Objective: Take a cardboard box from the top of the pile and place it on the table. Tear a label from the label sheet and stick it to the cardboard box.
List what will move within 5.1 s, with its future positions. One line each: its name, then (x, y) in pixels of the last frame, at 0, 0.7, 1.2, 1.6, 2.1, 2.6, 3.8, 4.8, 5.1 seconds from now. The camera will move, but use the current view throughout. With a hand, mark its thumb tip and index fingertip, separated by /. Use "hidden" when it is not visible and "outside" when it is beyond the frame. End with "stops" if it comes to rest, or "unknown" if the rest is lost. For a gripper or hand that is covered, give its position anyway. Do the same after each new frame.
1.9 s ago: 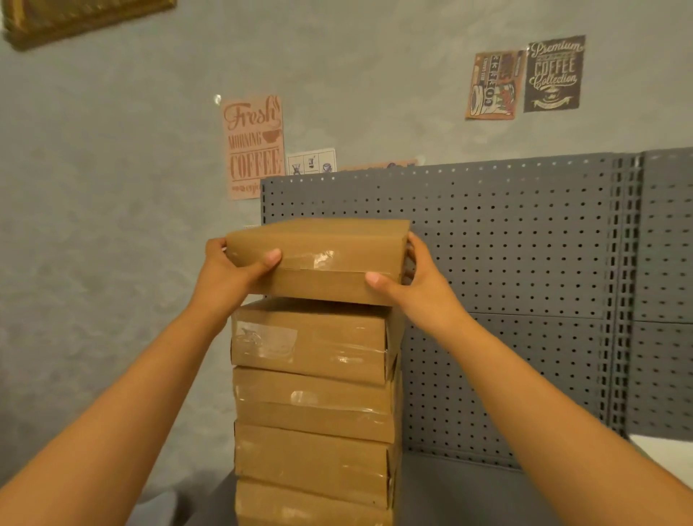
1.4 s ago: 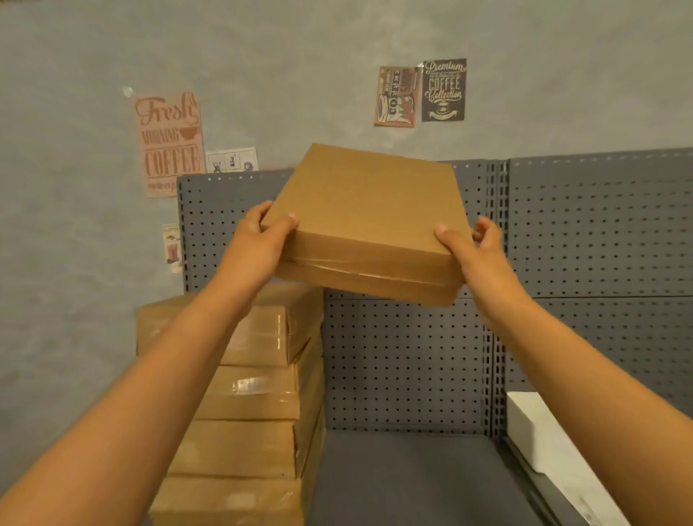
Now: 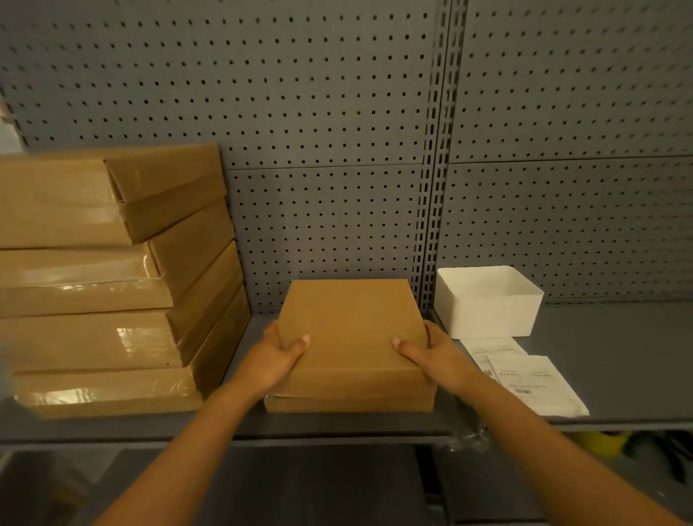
white printed shipping label: (533, 384) (533, 384) (533, 382) (529, 355) (530, 349) (532, 346) (541, 344) (547, 352) (547, 353)
left hand: (310, 332)/(283, 317) (444, 314)/(437, 303) (509, 366)/(491, 347) (498, 359)/(480, 339) (495, 343)/(490, 343) (495, 337)/(484, 341) (506, 322)/(502, 327) stops
right hand: (388, 338)/(411, 321) (509, 352)/(506, 345) (535, 379)/(547, 363) (534, 353)/(546, 352) (535, 348)/(545, 348) (543, 339)/(562, 342) (549, 313)/(549, 326) (532, 321)/(528, 319) (516, 329)/(521, 322)

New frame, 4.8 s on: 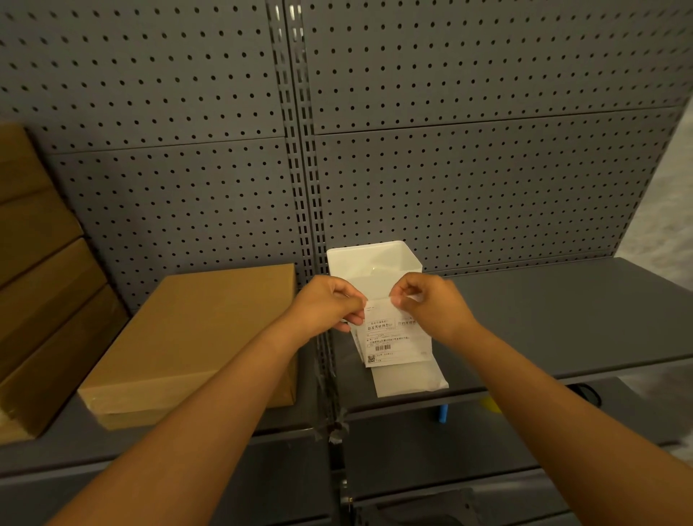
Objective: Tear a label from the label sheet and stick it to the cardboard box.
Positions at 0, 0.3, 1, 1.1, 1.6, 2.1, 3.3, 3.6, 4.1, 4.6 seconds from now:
white label backing sheet: (360, 338) (363, 341) (369, 348) (369, 348) (363, 349) stops
left hand: (364, 302)/(366, 303) (366, 304)/(370, 307) (372, 315)/(376, 315) (376, 314)/(373, 310) (381, 320)/(376, 319) (381, 319)/(385, 322) (389, 322)/(382, 319) stops
right hand: (397, 299)/(391, 298) (377, 309)/(380, 302) (386, 317)/(383, 318) (384, 317)/(385, 319) (387, 319)/(381, 321) (383, 320)/(384, 321) (390, 323)/(392, 329) (390, 321)/(392, 330) (393, 317)/(385, 322) (389, 319)/(386, 324)

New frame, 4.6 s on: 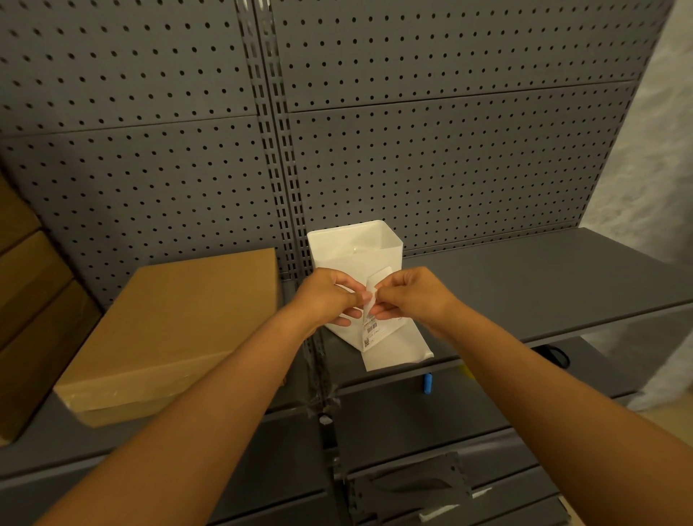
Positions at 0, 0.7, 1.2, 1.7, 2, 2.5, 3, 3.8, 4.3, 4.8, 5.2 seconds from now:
white printed shipping label: (379, 314) (379, 312) (378, 311) (379, 312) (381, 311) (380, 313) (380, 309) (385, 295) (432, 309) (376, 290) (337, 286)
white label backing sheet: (349, 330) (349, 329) (345, 328) (345, 330) (350, 329) (347, 330) (346, 321) (335, 300) (336, 322) (319, 323) (319, 323)
left hand: (371, 294)/(368, 291) (371, 292)/(367, 289) (368, 288)/(366, 286) (371, 288)/(365, 288) (371, 289)/(367, 289) (371, 289)/(366, 291) (352, 283)/(352, 288) (299, 289)/(297, 292) (306, 289)/(301, 297) (389, 271)/(383, 253) (314, 259)/(312, 251)
right hand: (374, 295)/(371, 300) (375, 293)/(371, 298) (377, 290)/(366, 294) (378, 290)/(368, 292) (375, 293)/(370, 294) (371, 293)/(369, 295) (376, 292)/(374, 293) (418, 287)/(416, 290) (466, 291)/(461, 293) (389, 259)/(381, 263) (342, 254)/(356, 236)

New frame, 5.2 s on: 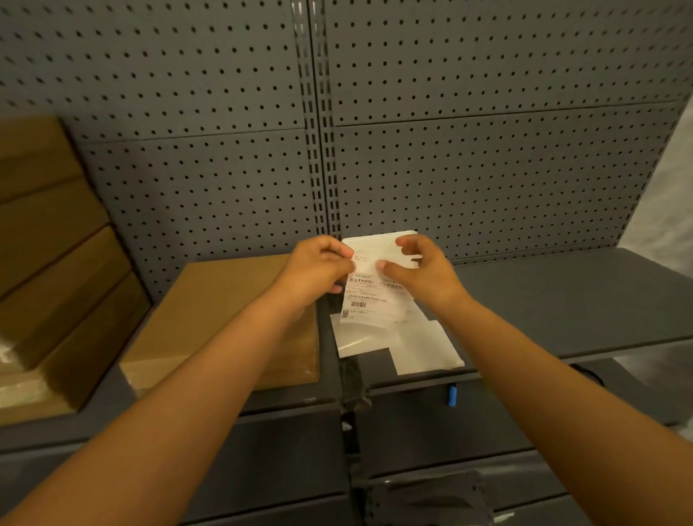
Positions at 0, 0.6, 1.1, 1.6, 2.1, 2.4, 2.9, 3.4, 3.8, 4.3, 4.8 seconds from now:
white printed shipping label: (375, 290) (290, 290) (232, 291) (220, 272) (235, 284) (236, 286) (240, 288) (240, 290) (239, 290) (233, 292) (233, 292)
left hand: (354, 263)/(354, 256) (259, 247)/(256, 252) (194, 251)/(193, 256) (192, 264)/(179, 244) (208, 279)/(194, 253) (212, 284)/(201, 259) (216, 289)/(206, 272) (219, 292)/(209, 273) (219, 293)/(208, 265) (221, 295)/(231, 298) (215, 306)/(221, 304)
right hand: (381, 260)/(394, 243) (305, 256)/(308, 258) (252, 276)/(268, 263) (248, 264)/(251, 260) (261, 276)/(264, 273) (259, 279)/(264, 276) (262, 283)/(268, 278) (262, 288)/(267, 280) (262, 286)/(269, 277) (239, 291)/(233, 298) (251, 304)/(247, 304)

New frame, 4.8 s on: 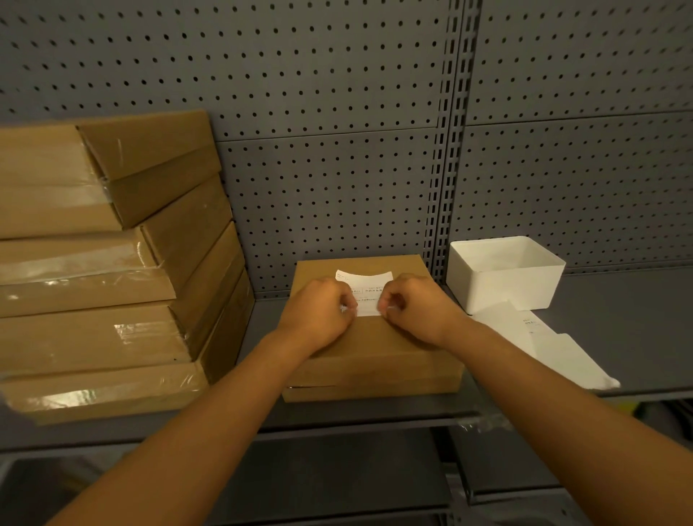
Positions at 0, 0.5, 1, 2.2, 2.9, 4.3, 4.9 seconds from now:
left hand: (351, 307)/(355, 306) (341, 309)/(347, 297) (360, 305)/(365, 289) (349, 289)/(336, 277) (344, 286)/(341, 268) (345, 320)/(340, 308) (350, 300)/(344, 280)
right hand: (388, 307)/(381, 307) (399, 303)/(390, 298) (382, 307)/(368, 290) (376, 290)/(380, 284) (375, 288)/(374, 274) (400, 318)/(396, 299) (374, 300)/(375, 287)

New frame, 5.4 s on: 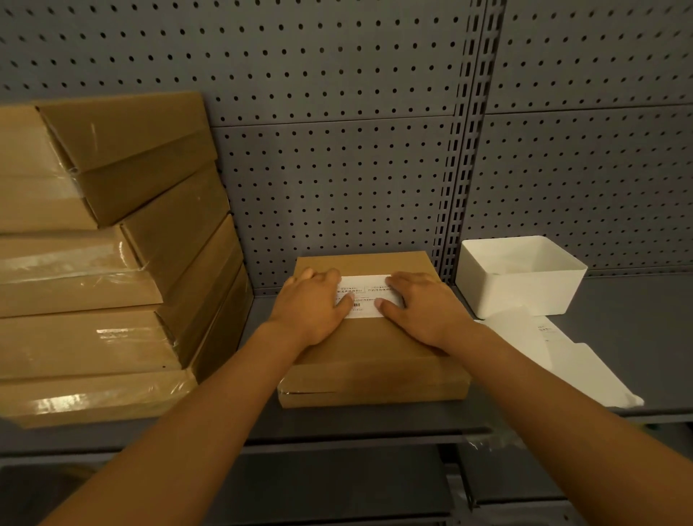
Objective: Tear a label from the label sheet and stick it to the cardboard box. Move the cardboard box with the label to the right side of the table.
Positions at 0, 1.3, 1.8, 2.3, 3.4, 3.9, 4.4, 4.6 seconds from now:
flat brown cardboard box: (370, 329) (370, 329) (370, 329) (370, 326) (598, 139) outside outside outside
white printed shipping label: (366, 296) (366, 296) (366, 296) (370, 296) (593, 135) outside outside outside
left hand: (350, 290)/(339, 280) (361, 326)/(366, 299) (344, 322)/(324, 322) (311, 303)/(303, 307) (498, 157)/(447, 95) (663, 156)/(609, 96) outside/(685, 129) outside
right hand: (376, 298)/(386, 275) (379, 321)/(364, 300) (421, 319)/(413, 307) (431, 301)/(439, 298) outside outside outside outside

